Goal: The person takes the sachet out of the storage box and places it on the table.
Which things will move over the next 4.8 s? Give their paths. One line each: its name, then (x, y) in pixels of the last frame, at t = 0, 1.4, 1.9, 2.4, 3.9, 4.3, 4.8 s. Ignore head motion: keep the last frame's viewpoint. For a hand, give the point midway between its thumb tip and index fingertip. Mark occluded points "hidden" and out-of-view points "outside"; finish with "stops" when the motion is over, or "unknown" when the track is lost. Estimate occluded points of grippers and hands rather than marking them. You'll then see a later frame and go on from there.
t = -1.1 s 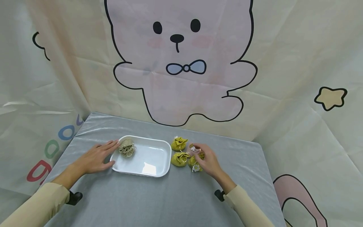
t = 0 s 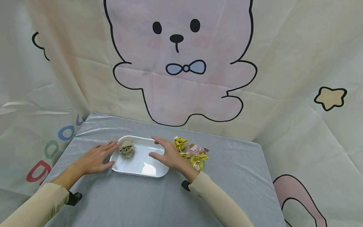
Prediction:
gray-green drawstring sachet: (126, 149) (126, 149) (125, 150) (128, 152) (140, 154) (145, 154) (153, 155)
right hand: (152, 146) (129, 148) (127, 150) (130, 148) (142, 147) (147, 146) (157, 147)

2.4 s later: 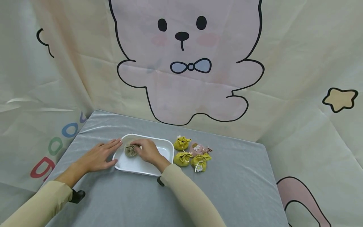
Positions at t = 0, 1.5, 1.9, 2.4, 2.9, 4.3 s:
gray-green drawstring sachet: (131, 151) (144, 153) (148, 154) (157, 155) (170, 159) (187, 175)
right hand: (133, 147) (145, 146) (150, 145) (161, 146) (175, 151) (192, 168)

